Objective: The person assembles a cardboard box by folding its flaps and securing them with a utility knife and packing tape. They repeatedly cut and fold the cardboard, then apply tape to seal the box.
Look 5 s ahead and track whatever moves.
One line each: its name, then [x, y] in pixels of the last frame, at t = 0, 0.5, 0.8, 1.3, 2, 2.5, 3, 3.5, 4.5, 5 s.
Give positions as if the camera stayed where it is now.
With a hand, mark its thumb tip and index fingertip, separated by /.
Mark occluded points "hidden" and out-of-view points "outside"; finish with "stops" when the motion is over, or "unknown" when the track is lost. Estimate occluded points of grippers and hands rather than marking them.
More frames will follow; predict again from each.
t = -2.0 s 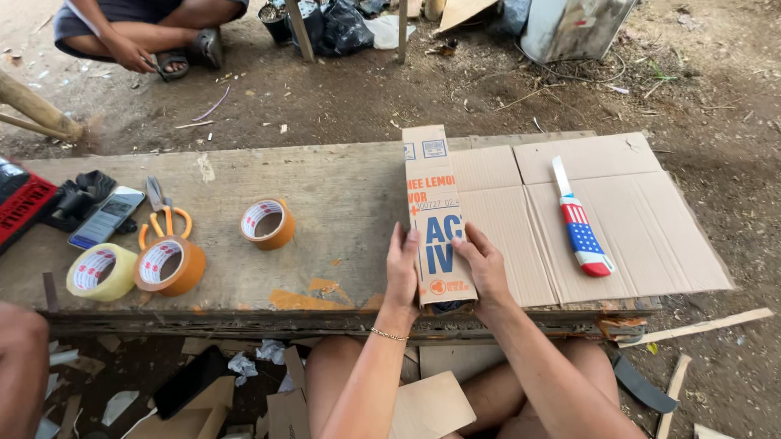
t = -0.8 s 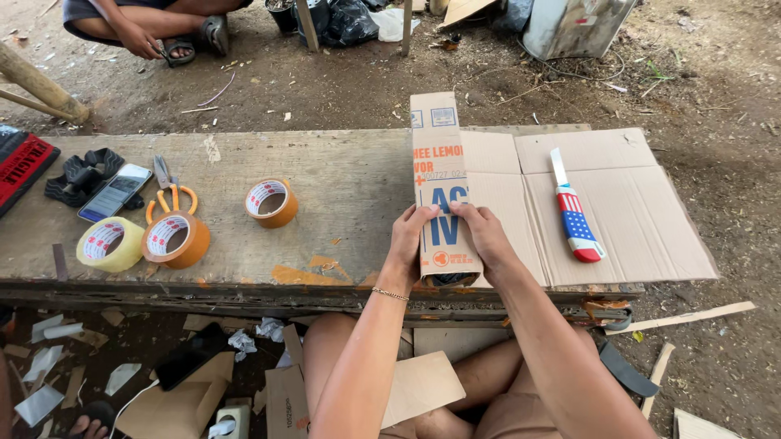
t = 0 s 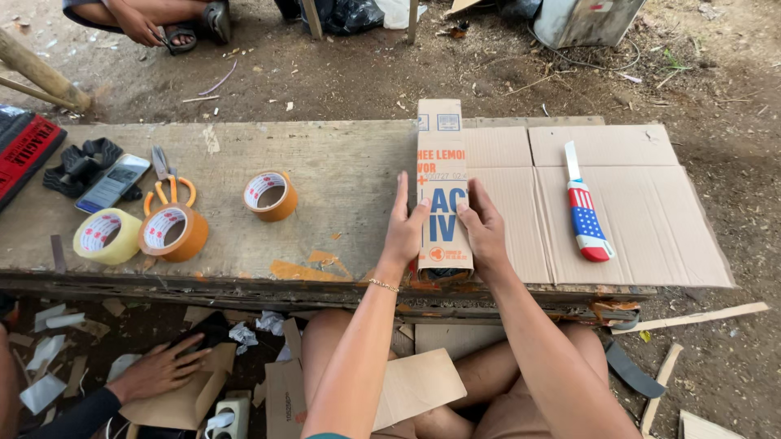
utility knife with American flag handle: [583, 207] [583, 207] [583, 207] [583, 207] [589, 196] [478, 161] [478, 151] [491, 190] [608, 287] [489, 172]
left hand: [423, 202]/[404, 178] [418, 203]/[417, 182] [436, 198]/[428, 170] [469, 179]/[453, 146] [476, 178]/[466, 146] [471, 176]/[464, 144] [470, 175]/[463, 147] [464, 180]/[459, 150] [467, 180]/[460, 151] [471, 179]/[462, 147]
right hand: [463, 203]/[472, 178] [490, 199]/[471, 183] [473, 221]/[471, 183] [469, 216]/[472, 182] [576, 224]/[607, 192] [476, 185]/[491, 155] [480, 166]/[482, 154] [499, 200]/[489, 187] [621, 326]/[631, 288] [498, 190]/[500, 165]

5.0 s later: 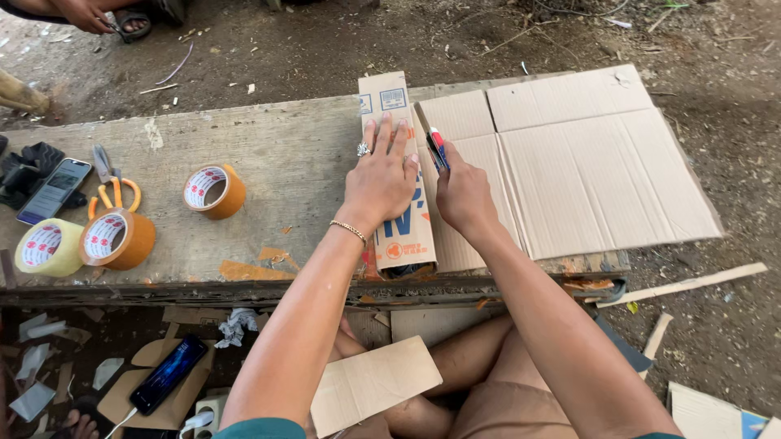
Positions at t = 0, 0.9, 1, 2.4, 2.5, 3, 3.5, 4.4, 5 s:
printed cardboard sheet folded into a box: [415, 173] [417, 177] [417, 177] [412, 181] [412, 179] [397, 178] [376, 180] [404, 178] [415, 174]
utility knife with American flag handle: [438, 149] [452, 161] [454, 181] [575, 200] [546, 220] stops
left hand: [412, 159]/[401, 123] [416, 158]/[407, 121] [415, 159]/[405, 124] [410, 158]/[379, 144] [411, 163]/[376, 146] [345, 200]/[351, 166] [357, 224]/[334, 171] [367, 192]/[358, 177] [377, 215]/[363, 170]
right hand: [444, 169]/[446, 140] [464, 170]/[461, 179] [464, 191]/[463, 201] [566, 236]/[580, 199] [522, 208]/[544, 175] [421, 192]/[413, 163] [388, 195]/[388, 172] [423, 164]/[430, 192] [447, 169]/[451, 193]

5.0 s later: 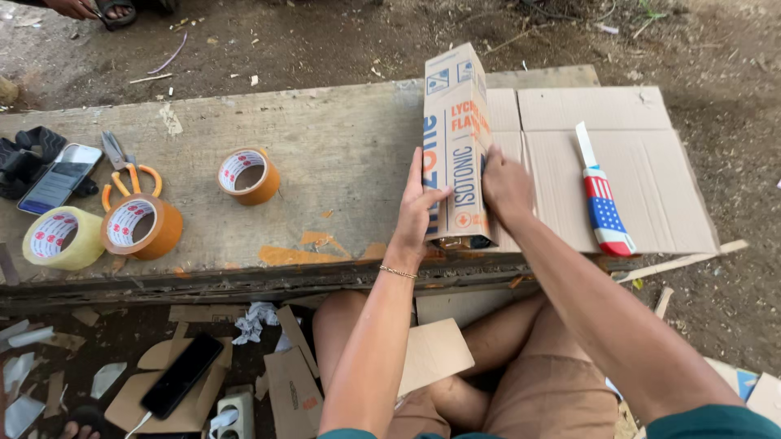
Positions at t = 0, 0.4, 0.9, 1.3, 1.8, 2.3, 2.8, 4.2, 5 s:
printed cardboard sheet folded into a box: [470, 152] [493, 157] [504, 159] [503, 153] [506, 142] [483, 159] [473, 163] [476, 166] [481, 167]
left hand: [449, 188]/[423, 148] [472, 184]/[443, 152] [494, 197]/[451, 144] [468, 169]/[454, 136] [442, 154]/[454, 128] [463, 156]/[457, 146] [468, 157]/[437, 137] [457, 110]/[435, 85] [460, 105]/[443, 97]
right hand: [495, 149]/[493, 175] [522, 146]/[538, 162] [525, 148]/[525, 147] [498, 178]/[510, 133] [538, 153]/[512, 129] [482, 202]/[493, 146] [486, 202]/[484, 145] [475, 110]/[475, 78] [468, 109]/[474, 77]

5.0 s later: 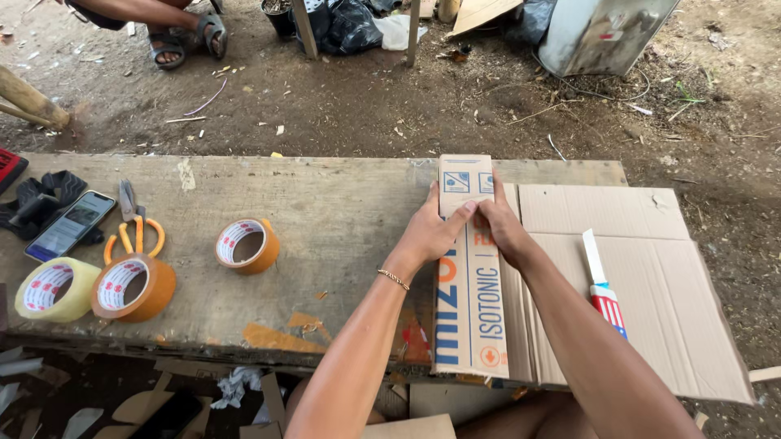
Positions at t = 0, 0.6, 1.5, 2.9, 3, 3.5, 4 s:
utility knife with American flag handle: [607, 311] [607, 311] [607, 311] [607, 311] [599, 299] [556, 271] [496, 230]
left hand: [469, 207]/[454, 190] [472, 245]/[439, 203] [432, 309]/[433, 251] [502, 225]/[467, 190] [491, 222]/[466, 192] [485, 219]/[468, 190] [485, 217]/[468, 190]
right hand: [479, 204]/[489, 170] [498, 240]/[494, 216] [533, 302]/[496, 261] [551, 297]/[538, 274] [596, 313]/[609, 291] [580, 315]/[590, 286] [514, 260]/[517, 226]

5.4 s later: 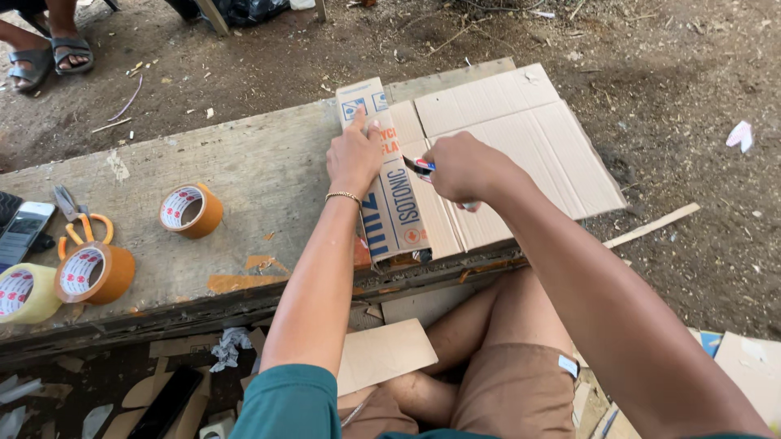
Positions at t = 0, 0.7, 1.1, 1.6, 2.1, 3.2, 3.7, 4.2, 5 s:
utility knife with American flag handle: [427, 168] [522, 235] [421, 137] [411, 126] [425, 148] [460, 232] [480, 293] [487, 346] [527, 179]
right hand: [448, 176]/[437, 188] [540, 269]/[542, 244] [435, 155]/[435, 127] [423, 136]/[419, 124] [442, 154]/[433, 143] [488, 251]/[471, 224] [517, 325]/[495, 278] [514, 368]/[485, 336] [489, 168]/[503, 132]

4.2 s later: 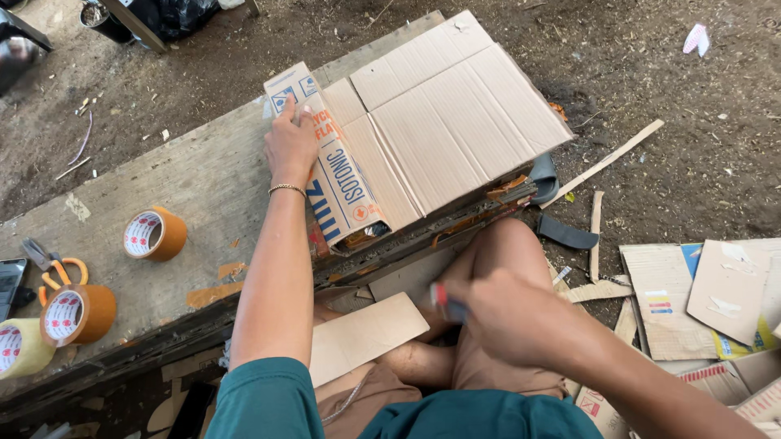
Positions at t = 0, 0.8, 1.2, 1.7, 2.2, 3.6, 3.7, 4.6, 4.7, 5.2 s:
printed cardboard sheet folded into a box: [342, 156] [336, 152] [336, 154] [330, 159] [309, 169] [335, 158] [336, 158] [325, 149] stops
utility knife with American flag handle: [449, 302] [468, 132] stops
left hand: [308, 110]/[290, 96] [300, 110]/[281, 93] [295, 117]/[280, 97] [281, 142]/[268, 121] [263, 137]/[254, 118] [335, 123]/[301, 94] [338, 120]/[310, 95] [313, 165]/[292, 150] [312, 168]/[303, 149] [324, 183]/[280, 145]
right hand: [466, 318]/[438, 294] [420, 129]/[426, 90] [322, 115]/[334, 139] [320, 120]/[339, 134] [304, 128]/[311, 146] [360, 156]/[359, 145] [361, 169]/[357, 148] [347, 180]/[339, 137] [345, 182]/[336, 138] [341, 183]/[330, 137]

